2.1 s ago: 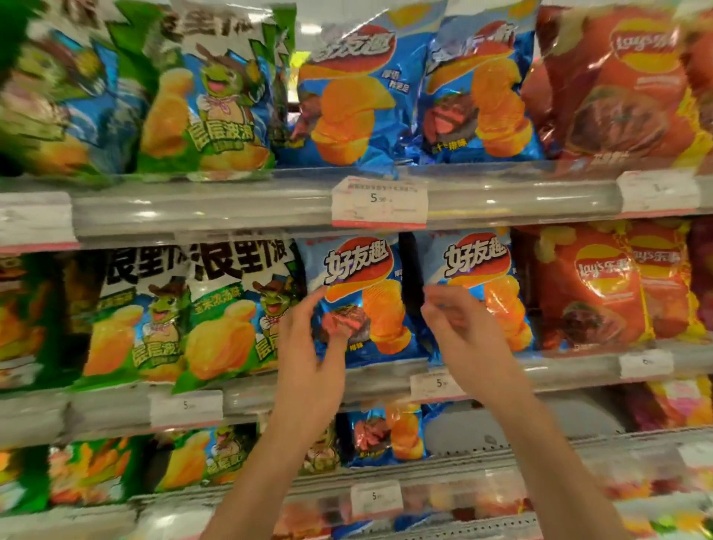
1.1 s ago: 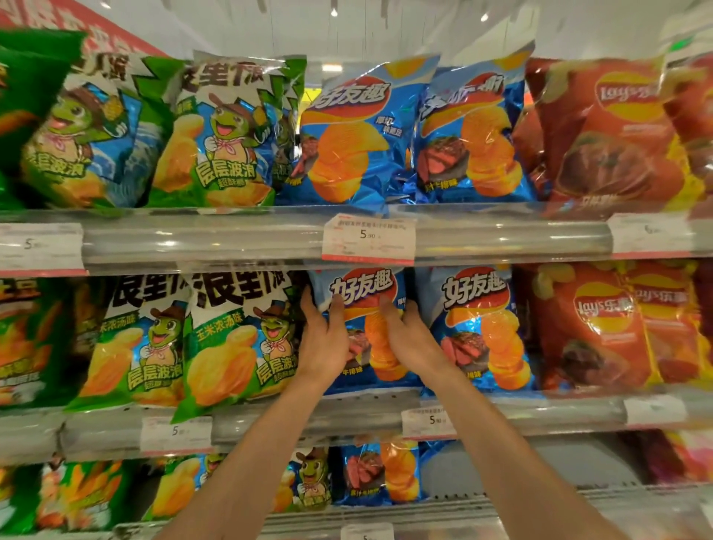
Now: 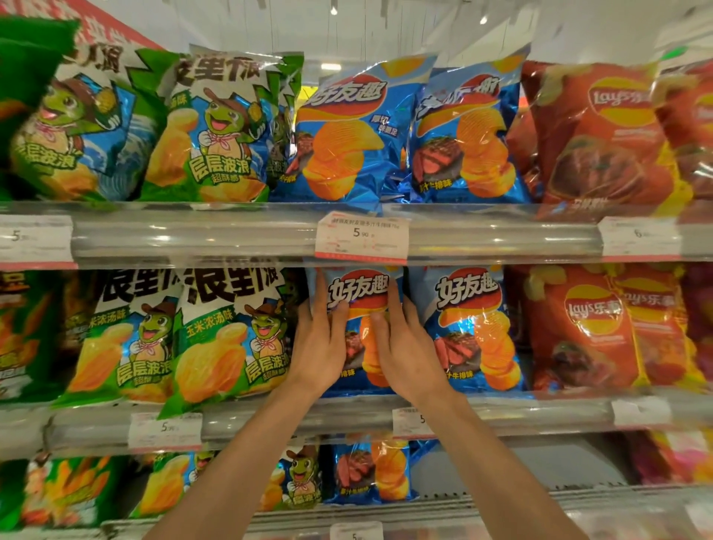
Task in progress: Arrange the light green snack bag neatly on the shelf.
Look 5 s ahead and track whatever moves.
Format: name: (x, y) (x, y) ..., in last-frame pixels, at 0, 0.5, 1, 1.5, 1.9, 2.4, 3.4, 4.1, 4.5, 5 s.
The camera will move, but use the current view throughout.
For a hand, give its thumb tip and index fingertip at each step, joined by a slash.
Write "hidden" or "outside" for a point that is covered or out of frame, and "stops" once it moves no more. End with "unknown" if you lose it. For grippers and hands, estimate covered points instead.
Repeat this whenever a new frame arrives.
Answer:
light green frog snack bag: (232, 334) (232, 334) (232, 334) (232, 334) (232, 334) (232, 330) (247, 326) (248, 329) (246, 327) (235, 333)
left hand: (341, 302)/(321, 268) (340, 335)/(325, 297) (228, 418)/(235, 395) (149, 439)/(156, 420) (130, 405)/(125, 370) (210, 312)/(193, 274) (209, 289)/(192, 270) (222, 287)/(211, 264) (217, 322)/(204, 280) (112, 406)/(122, 391)
right hand: (377, 311)/(390, 276) (409, 341)/(416, 316) (409, 443)/(405, 432) (350, 456)/(343, 444) (345, 446)/(338, 432) (247, 315)/(279, 296) (253, 285)/(285, 283) (258, 288)/(287, 260) (275, 316)/(297, 290) (306, 416)/(298, 410)

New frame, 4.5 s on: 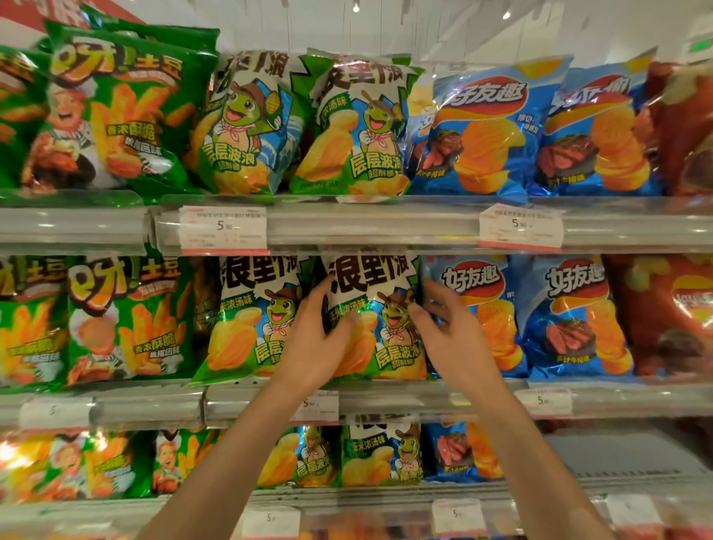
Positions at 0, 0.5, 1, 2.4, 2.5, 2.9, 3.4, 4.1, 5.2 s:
light green frog snack bag: (252, 317) (252, 317) (252, 317) (260, 321) (263, 321) (272, 320) (267, 321) (272, 321) (276, 320)
left hand: (354, 311)/(334, 273) (283, 385)/(286, 372) (199, 367)/(208, 355) (240, 299)/(211, 281) (238, 290)/(228, 283) (253, 291)/(234, 277) (241, 295)/(224, 278) (246, 296)/(222, 273) (253, 306)/(220, 277)
right hand: (411, 306)/(420, 282) (446, 398)/(437, 392) (375, 413)/(371, 404) (262, 285)/(312, 282) (259, 279)/(310, 281) (288, 284)/(318, 282) (278, 291)/(316, 268) (355, 312)/(385, 273) (359, 316)/(393, 285)

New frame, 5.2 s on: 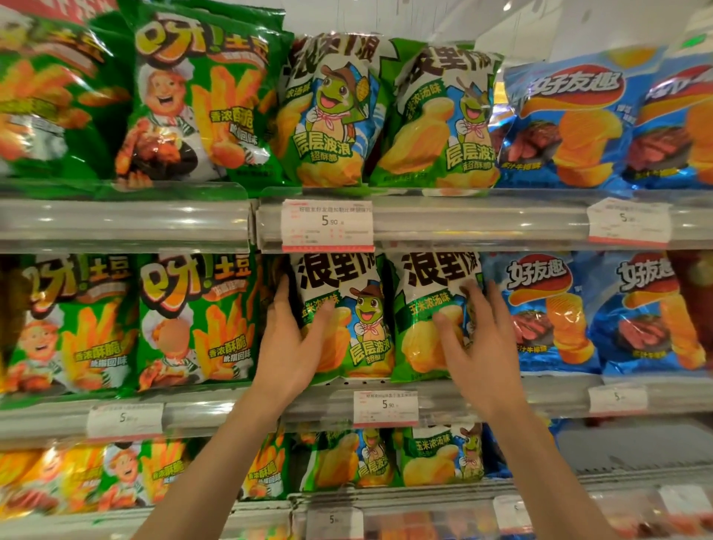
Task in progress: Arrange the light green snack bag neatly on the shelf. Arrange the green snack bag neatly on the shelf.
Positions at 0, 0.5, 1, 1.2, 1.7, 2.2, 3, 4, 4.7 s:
green chef snack bag: (198, 322) (198, 322) (198, 322) (198, 322) (198, 321) (205, 320) (223, 323) (214, 318) (213, 325)
left hand: (329, 303)/(285, 272) (288, 377)/(289, 353) (155, 418)/(172, 393) (135, 409)/(141, 386) (170, 339)/(155, 292) (169, 303)/(130, 273) (168, 283)/(165, 271) (163, 330)/(154, 279) outside
right hand: (441, 312)/(469, 280) (418, 397)/(421, 381) (329, 454)/(327, 440) (322, 436)/(318, 424) (208, 338)/(255, 308) (211, 304)/(266, 293) (227, 271)/(278, 258) (222, 332)/(250, 288) (182, 435)/(191, 432)

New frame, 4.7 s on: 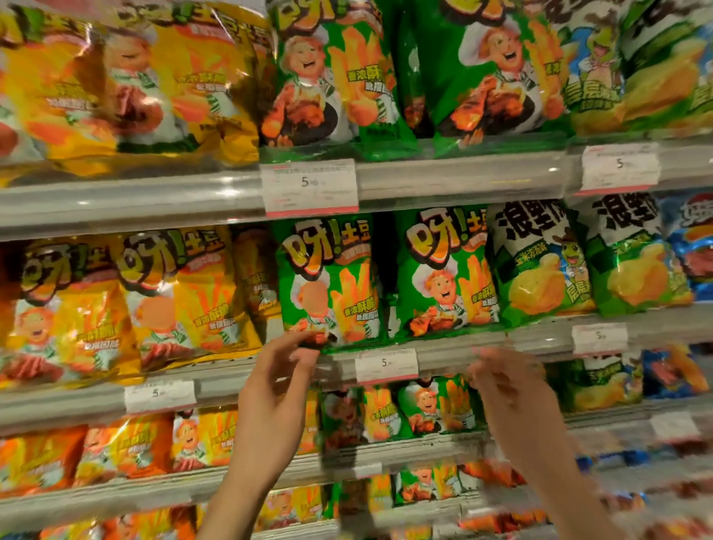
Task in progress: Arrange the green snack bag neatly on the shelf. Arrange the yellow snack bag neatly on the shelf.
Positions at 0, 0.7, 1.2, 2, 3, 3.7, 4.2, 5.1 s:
yellow chef snack bag: (184, 297) (184, 297) (184, 297) (184, 297) (184, 297) (184, 297) (188, 293) (211, 289)
left hand: (311, 353)/(313, 335) (311, 260)/(277, 237) (298, 253)/(264, 228) (310, 251)/(283, 213) (164, 382)/(175, 367) (102, 352)/(108, 335) (142, 297)/(125, 257) (169, 262)/(142, 235)
right hand: (477, 360)/(472, 360) (327, 258)/(360, 256) (335, 255)/(370, 213) (382, 264)/(397, 233) (324, 411)/(328, 396) (261, 355)/(263, 348) (183, 282)/(235, 258) (222, 261)/(268, 247)

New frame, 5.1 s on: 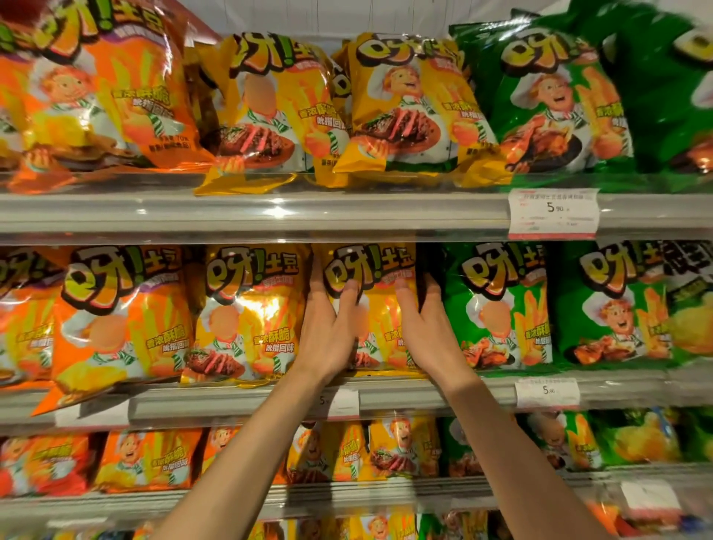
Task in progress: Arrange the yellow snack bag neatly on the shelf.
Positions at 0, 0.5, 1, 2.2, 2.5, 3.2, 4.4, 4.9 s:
yellow chef snack bag: (371, 308) (377, 311) (380, 309) (380, 311) (380, 311) (380, 311) (380, 311) (387, 313)
yellow chef snack bag: (247, 314) (247, 314) (247, 314) (247, 314) (247, 314) (255, 309) (255, 313) (263, 309)
left hand: (354, 279)/(316, 251) (358, 281)/(326, 250) (359, 286)/(339, 252) (267, 381)/(268, 362) (205, 359)/(207, 340) (244, 292)/(223, 264) (246, 291)/(212, 250) (256, 283)/(217, 244)
right hand: (402, 281)/(425, 270) (403, 279)/(416, 280) (395, 301)/(403, 271) (428, 403)/(427, 388) (348, 390)/(343, 383) (273, 299)/(314, 276) (284, 295)/(301, 270) (352, 304)/(383, 281)

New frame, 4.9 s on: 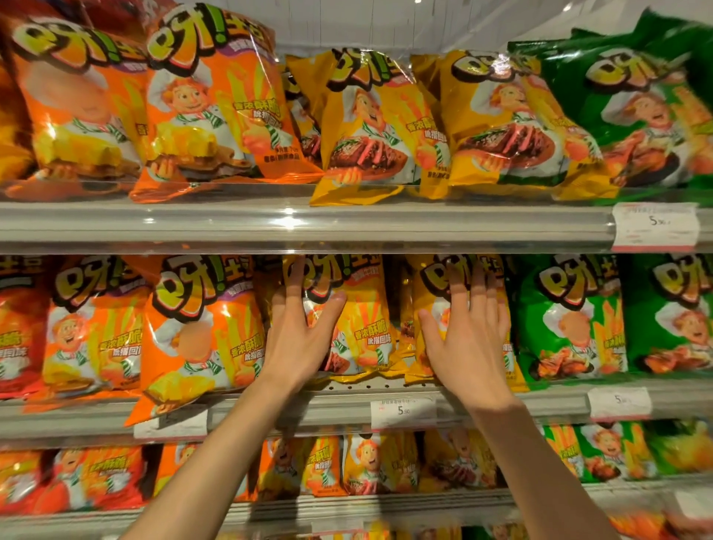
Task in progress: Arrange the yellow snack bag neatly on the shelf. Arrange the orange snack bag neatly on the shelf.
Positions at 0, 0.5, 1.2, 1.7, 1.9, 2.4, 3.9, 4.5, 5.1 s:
yellow chef snack bag: (340, 317) (354, 319) stops
orange chef snack bag: (204, 332) (204, 332) (204, 332) (204, 332) (204, 332) (204, 332) (222, 329) (234, 328) (240, 329)
left hand: (338, 292)/(295, 252) (356, 301)/(316, 259) (338, 301)/(298, 277) (332, 307)/(299, 274) (310, 337)/(294, 300) (226, 407)/(240, 377) (171, 272)/(152, 251) (206, 278)/(208, 281) (207, 259)/(209, 269)
right hand: (427, 312)/(454, 289) (431, 313)/(450, 287) (361, 310)/(403, 282) (366, 314)/(398, 281) (381, 339)/(389, 312) (377, 433)/(381, 415) (236, 319)/(274, 299) (223, 286)/(293, 287) (243, 285)/(300, 287)

